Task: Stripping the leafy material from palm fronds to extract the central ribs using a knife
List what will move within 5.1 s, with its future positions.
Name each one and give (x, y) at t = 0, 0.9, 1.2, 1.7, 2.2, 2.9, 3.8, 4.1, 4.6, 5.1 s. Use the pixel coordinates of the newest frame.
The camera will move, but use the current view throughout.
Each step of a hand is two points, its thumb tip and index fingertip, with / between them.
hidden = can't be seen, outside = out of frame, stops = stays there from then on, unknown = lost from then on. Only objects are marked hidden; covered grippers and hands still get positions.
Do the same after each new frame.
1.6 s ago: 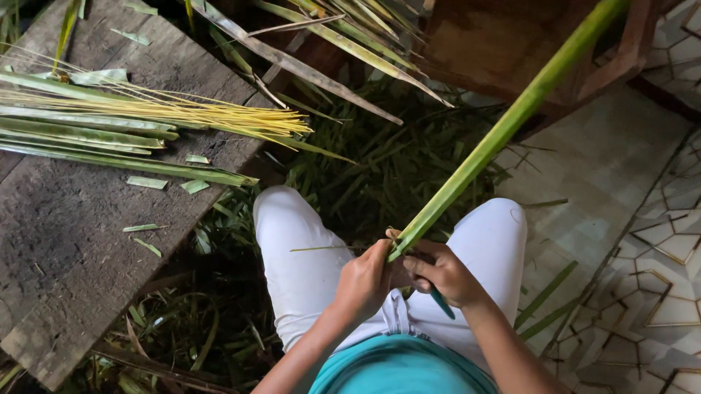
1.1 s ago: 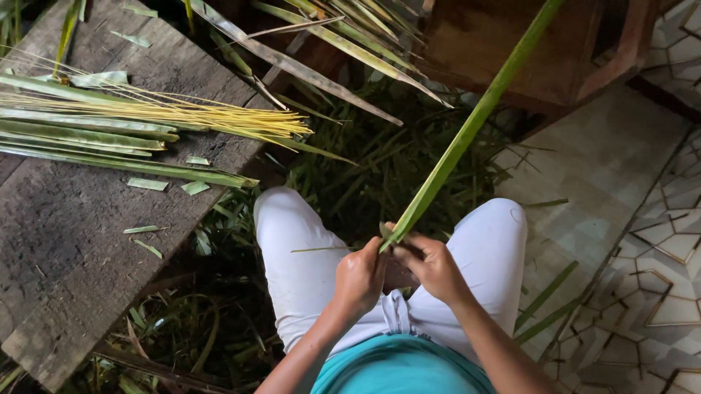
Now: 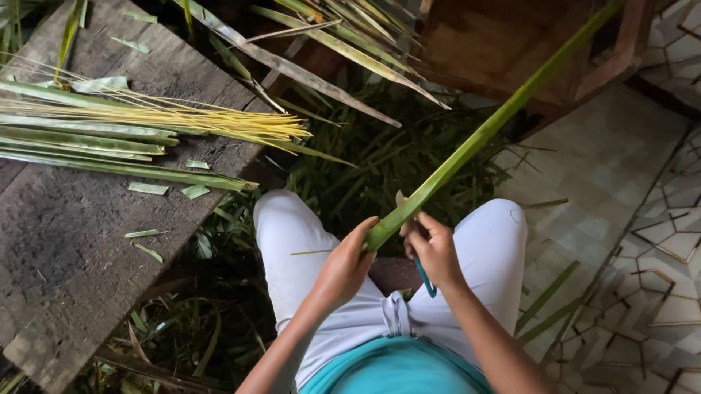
knife with teal handle: (416, 250) (407, 245) (410, 243) (404, 239) (411, 239) (392, 244) (404, 247) (399, 250) (425, 235) (406, 251)
palm leaflet with central rib: (487, 131) (476, 133) (462, 146) (470, 133) (434, 179) (420, 181) (397, 222) (391, 231) (368, 259) (379, 239)
left hand: (372, 257)/(378, 218) (361, 252)/(367, 234) (351, 269)/(345, 190) (382, 246)/(388, 228) (348, 277)/(359, 279) (376, 263)/(375, 232) (380, 273)/(371, 226) (383, 257)/(382, 240) (347, 299)/(346, 279) (384, 248)/(382, 227)
right hand: (407, 227)/(401, 219) (397, 230)/(389, 211) (401, 228)/(396, 211) (396, 237)/(388, 236) (405, 231)/(396, 218) (389, 250)/(378, 221) (395, 240)/(389, 241) (389, 253)/(382, 247) (416, 219)/(411, 206) (395, 240)/(388, 222)

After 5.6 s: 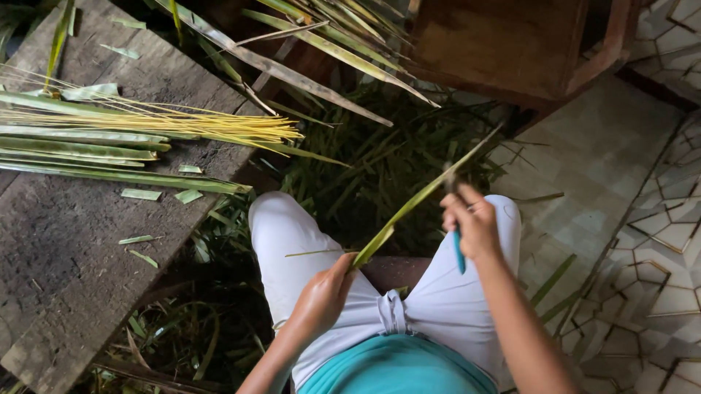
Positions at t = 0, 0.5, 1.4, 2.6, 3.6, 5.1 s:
knife with teal handle: (455, 219) (410, 267) (399, 272) (409, 279) (416, 283) (471, 234)
palm leaflet with central rib: (353, 266) (362, 261) (367, 252) (380, 248) (368, 256) (371, 256)
long green leaf strip: hidden hidden (346, 235) (258, 237) stops
left hand: (354, 275)/(356, 258) (362, 268)/(367, 264) (341, 256)/(343, 246) (379, 257)/(386, 255) (360, 261)/(366, 273) (362, 269)/(365, 261)
right hand: (449, 200)/(447, 183) (405, 238)/(403, 214) (390, 239)/(400, 214) (399, 258)/(394, 230) (402, 267)/(402, 251) (469, 208)/(463, 185)

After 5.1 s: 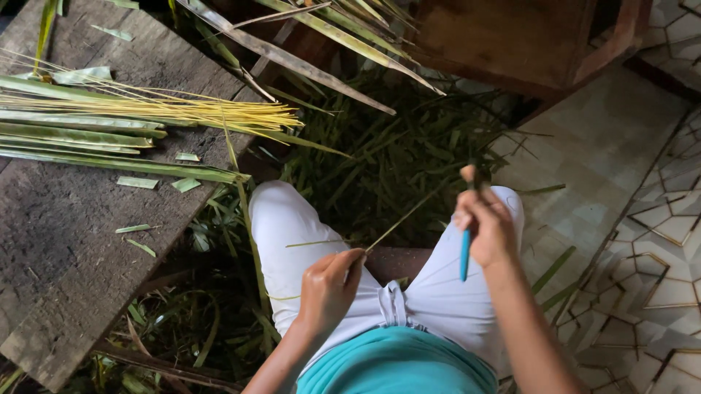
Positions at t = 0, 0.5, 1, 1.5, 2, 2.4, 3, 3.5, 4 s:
knife with teal handle: (469, 224) (406, 278) (478, 235) (415, 261) (438, 261) (423, 269) (404, 280) (431, 261) (406, 279)
palm leaflet with central rib: (368, 248) (374, 242) (351, 244) (360, 241) (358, 240) (382, 238) (388, 239) (394, 244) (391, 240)
left hand: (359, 261)/(362, 253) (371, 249)/(372, 244) (345, 259)/(346, 251) (353, 255)/(354, 248) (350, 256)/(350, 246) (367, 257)/(369, 242) (377, 255)/(378, 260) (372, 253)/(372, 272) (379, 246)/(379, 263)
right hand: (467, 198)/(461, 174) (395, 256)/(386, 230) (467, 204)/(467, 189) (403, 235)/(393, 210) (431, 237)/(420, 205) (417, 242)/(406, 212) (395, 269)/(384, 234) (426, 235)/(418, 208) (391, 266)/(380, 236)

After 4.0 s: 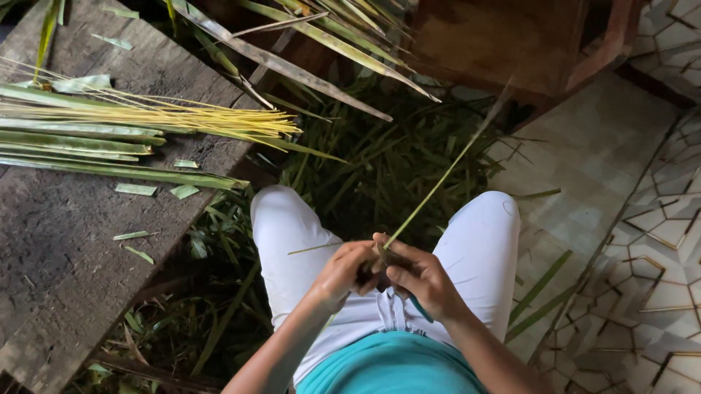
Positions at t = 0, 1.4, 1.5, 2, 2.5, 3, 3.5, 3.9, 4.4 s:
knife with teal handle: (403, 282) (422, 267) (429, 258) (401, 283) (434, 253) (404, 287) (467, 233) (410, 301) (404, 282)
palm leaflet with central rib: (388, 243) (384, 248) (384, 249) (380, 232) (391, 236) (383, 240) (367, 253) (369, 243) (381, 250)
left hand: (376, 249)/(376, 266) (371, 251)/(367, 268) (368, 255)/(364, 272) (365, 259)/(369, 255) (364, 273)/(365, 280) (365, 266)/(367, 268) (353, 273)/(358, 274) (356, 264)/(361, 254) (369, 263)/(375, 260)
right hand: (388, 269)/(377, 239) (414, 241)/(403, 213) (425, 231)/(415, 204) (386, 271)/(376, 232) (427, 229)/(415, 203) (389, 270)/(374, 242) (469, 205)/(452, 179) (408, 281)/(396, 275) (395, 280)/(387, 240)

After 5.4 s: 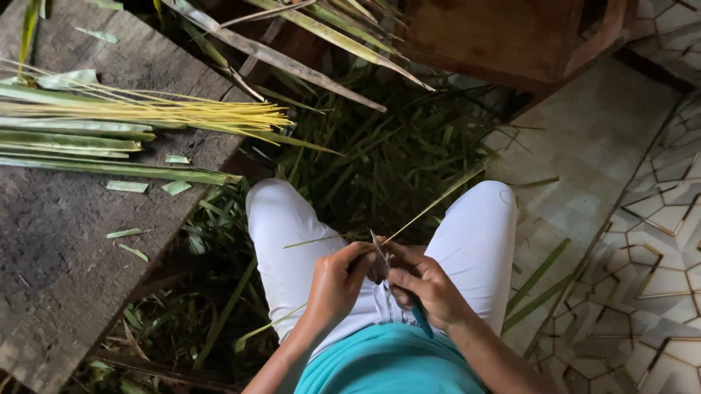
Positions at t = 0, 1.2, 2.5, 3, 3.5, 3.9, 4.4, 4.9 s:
knife with teal handle: (401, 285) (438, 256) (425, 252) (398, 267) (432, 224) (423, 254) (403, 269) (424, 246)
palm leaflet with central rib: (380, 244) (394, 235) (388, 218) (393, 214) (398, 209) (382, 202) (391, 219) (388, 218)
left hand: (371, 259)/(378, 255) (366, 267)/(373, 257) (360, 251)/(362, 268) (365, 241)/(366, 257) (347, 267)/(350, 283) (349, 250)/(358, 255) (366, 257)/(368, 260) (358, 259)/(363, 264)
right hand: (392, 276)/(379, 241) (432, 240)/(418, 210) (412, 239)/(404, 216) (387, 257)/(379, 228) (430, 209)/(421, 180) (414, 235)/(406, 216) (393, 256)/(380, 230) (413, 227)/(401, 195)

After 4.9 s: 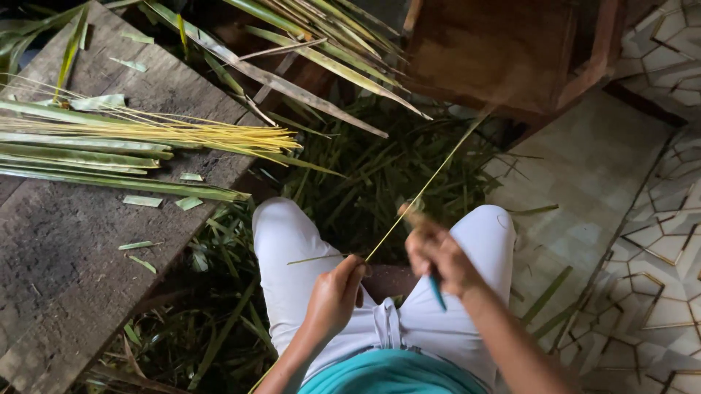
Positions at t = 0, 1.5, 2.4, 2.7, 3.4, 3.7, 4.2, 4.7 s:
knife with teal handle: (425, 260) (419, 284) (411, 286) (440, 266) (397, 287) (414, 269) (397, 285) (422, 261)
palm leaflet with central rib: (390, 232) (392, 233) (404, 229) (415, 216) (412, 217) (420, 198) (408, 201) (414, 185)
left hand: (360, 271)/(364, 277) (361, 265)/(366, 282) (368, 271)/(367, 286) (366, 272)/(367, 285) (371, 268)/(376, 266) (369, 270)/(378, 278) (368, 261)/(375, 273) (362, 269)/(369, 272)
right hand: (414, 241)/(403, 210) (408, 270)/(394, 243) (402, 270)/(385, 244) (431, 249)/(414, 218) (386, 278)/(376, 250) (407, 254)/(398, 228) (387, 280)/(375, 258) (410, 249)/(399, 215)

